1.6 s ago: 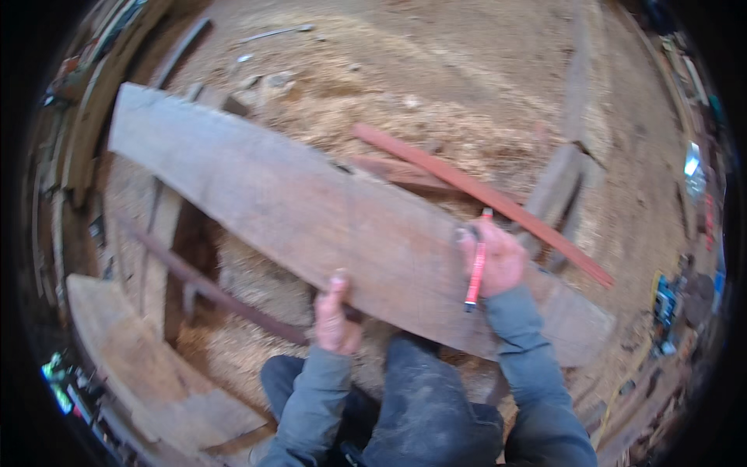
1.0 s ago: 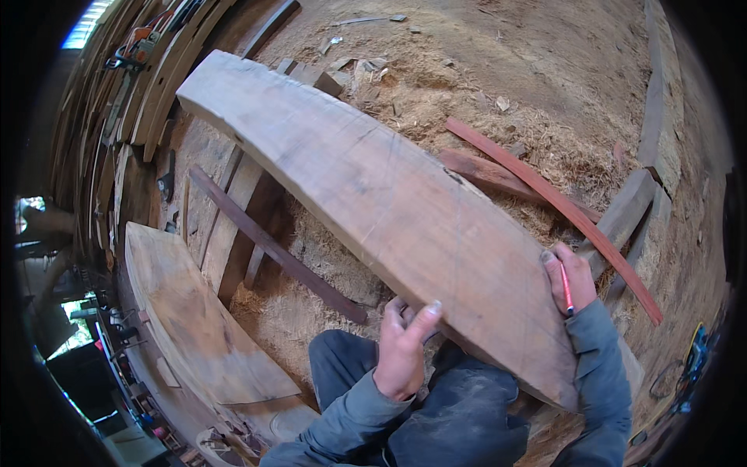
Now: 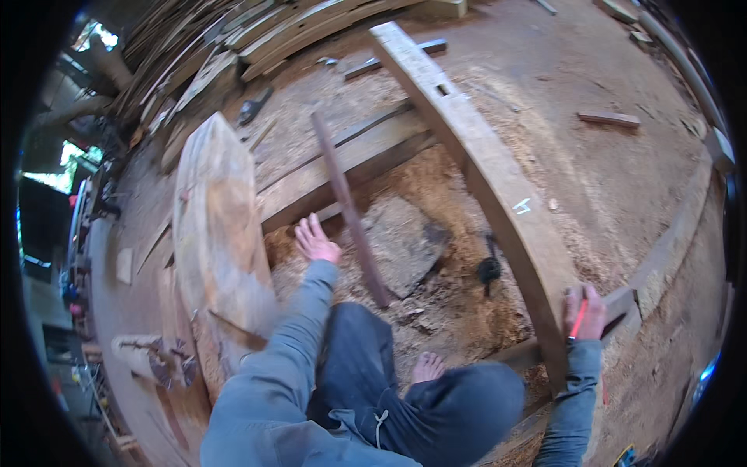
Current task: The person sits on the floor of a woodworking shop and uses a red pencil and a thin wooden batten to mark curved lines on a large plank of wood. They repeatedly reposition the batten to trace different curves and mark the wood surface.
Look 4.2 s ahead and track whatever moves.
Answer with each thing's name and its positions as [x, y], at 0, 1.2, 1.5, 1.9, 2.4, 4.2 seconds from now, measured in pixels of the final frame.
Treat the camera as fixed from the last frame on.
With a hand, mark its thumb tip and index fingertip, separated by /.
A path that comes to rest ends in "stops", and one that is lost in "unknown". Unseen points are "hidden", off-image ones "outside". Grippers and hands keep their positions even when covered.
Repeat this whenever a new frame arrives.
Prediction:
large wooden plank: [496, 198] [498, 202] [481, 202] [491, 219] [525, 212] [527, 221]
dark wooden batten with cross arm (T-square): [348, 210] [456, 72] [555, 173] [559, 187] [549, 175] [544, 188]
red pencil: [578, 320] [564, 327] [575, 339] [576, 333] [481, 301] [521, 227]
left hand: [328, 241]/[310, 218] [420, 65]/[400, 65] [544, 140]/[527, 136] [529, 180]/[518, 174] [496, 167]/[504, 161] [504, 177]/[507, 168]
right hand: [570, 292]/[580, 286] [561, 299]/[567, 299] [569, 310]/[573, 307] [567, 312]/[572, 308] [476, 266]/[460, 268] [511, 226]/[531, 214]

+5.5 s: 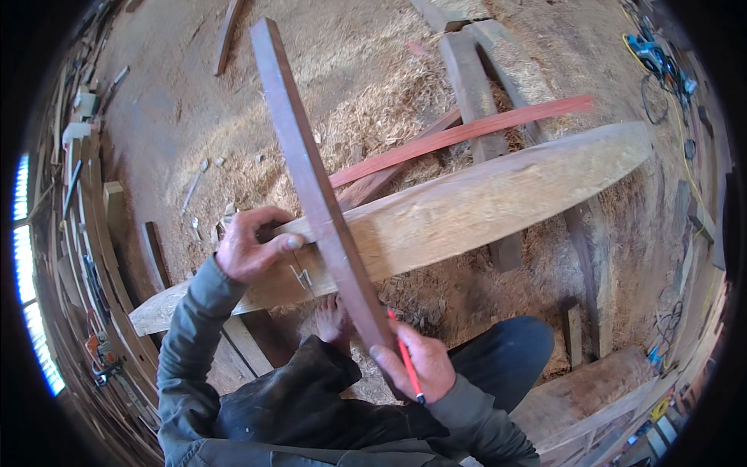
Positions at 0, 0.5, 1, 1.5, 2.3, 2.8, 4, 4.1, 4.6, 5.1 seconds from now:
large wooden plank: [391, 237] [352, 231] [375, 239] [350, 245] [422, 212] [417, 214] [419, 213] [420, 211] [418, 216] [464, 214]
dark wooden batten with cross arm (T-square): [321, 204] [401, 199] [406, 172] [357, 182] [449, 152] [448, 179] [442, 165] [449, 165] [437, 171] [407, 174]
red pencil: [406, 356] [478, 322] [495, 348] [448, 338] [533, 293] [547, 304] [535, 234] [534, 236] [535, 242] [539, 270]
left hand: [299, 245]/[288, 225] [360, 191]/[332, 198] [317, 245]/[305, 234] [283, 268]/[274, 251] [368, 243]/[343, 223] [374, 253]/[352, 224] [371, 253]/[352, 221] [372, 252]/[353, 219] [373, 251]/[351, 220] [371, 238]/[338, 220]
right hand: [373, 353]/[383, 325] [441, 315]/[436, 298] [447, 349]/[446, 321] [388, 337]/[399, 313] [478, 291]/[478, 285] [482, 318]/[493, 308] [522, 242]/[516, 213] [523, 245]/[518, 217] [525, 247]/[517, 223] [527, 272]/[517, 238]

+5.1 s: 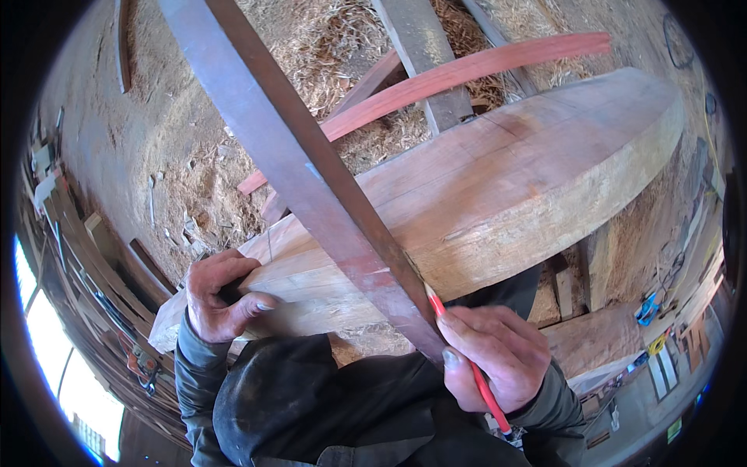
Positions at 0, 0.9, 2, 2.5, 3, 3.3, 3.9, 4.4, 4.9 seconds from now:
large wooden plank: [403, 228] [408, 215] [318, 165] [278, 232] [239, 221] [233, 216] [277, 146] [245, 184] [271, 168]
dark wooden batten with cross arm (T-square): [321, 187] [326, 156] [330, 348] [628, 315] [588, 246] [585, 247] [596, 233] [580, 244] [558, 258]
red pencil: [467, 360] [476, 369] [394, 372] [572, 365] [578, 303] [576, 305] [571, 292] [583, 280] [598, 264]
left hand: [280, 311]/[255, 271] [288, 298]/[254, 263] [200, 299]/[173, 288] [235, 297]/[189, 275] [197, 275]/[161, 233] [192, 270]/[164, 222] [192, 209]/[188, 181] [221, 192]/[222, 164] [206, 250]/[217, 243]
right hand: [459, 346]/[446, 316] [447, 361]/[455, 327] [378, 381]/[388, 352] [558, 350]/[572, 327] [566, 280]/[563, 262] [565, 285]/[560, 267] [555, 278]/[560, 268] [560, 231]/[563, 225] [582, 244]/[601, 228]

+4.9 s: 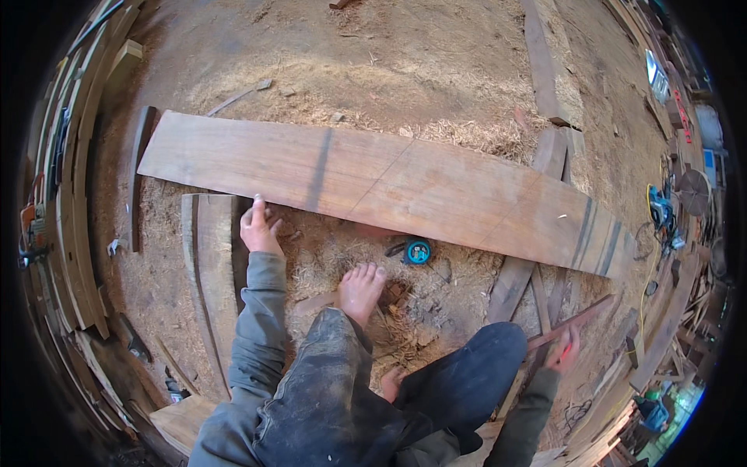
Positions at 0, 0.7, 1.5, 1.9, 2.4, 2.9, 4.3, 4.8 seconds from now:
large wooden plank: [391, 184] [377, 180] [365, 178] [334, 190] [368, 258] [380, 263] [351, 274] [327, 251]
dark wooden batten with cross arm (T-square): [554, 333] [568, 325] stops
red pencil: [566, 349] [514, 246] [454, 123] [480, 134] [458, 204] [466, 206] [502, 302] [516, 233]
left hand: [258, 193]/[262, 198] [262, 175]/[272, 170] [247, 170]/[264, 160] [228, 205]/[241, 191] [231, 299]/[249, 276] [221, 314]/[231, 300] [228, 298]/[249, 303] [271, 264]/[264, 204]
right hand: [559, 336]/[572, 327] [489, 258]/[514, 215] [434, 128]/[451, 134] [455, 140]/[467, 150] [446, 195]/[448, 196] [453, 201]/[456, 196] [484, 305]/[483, 284] [497, 264]/[493, 212]

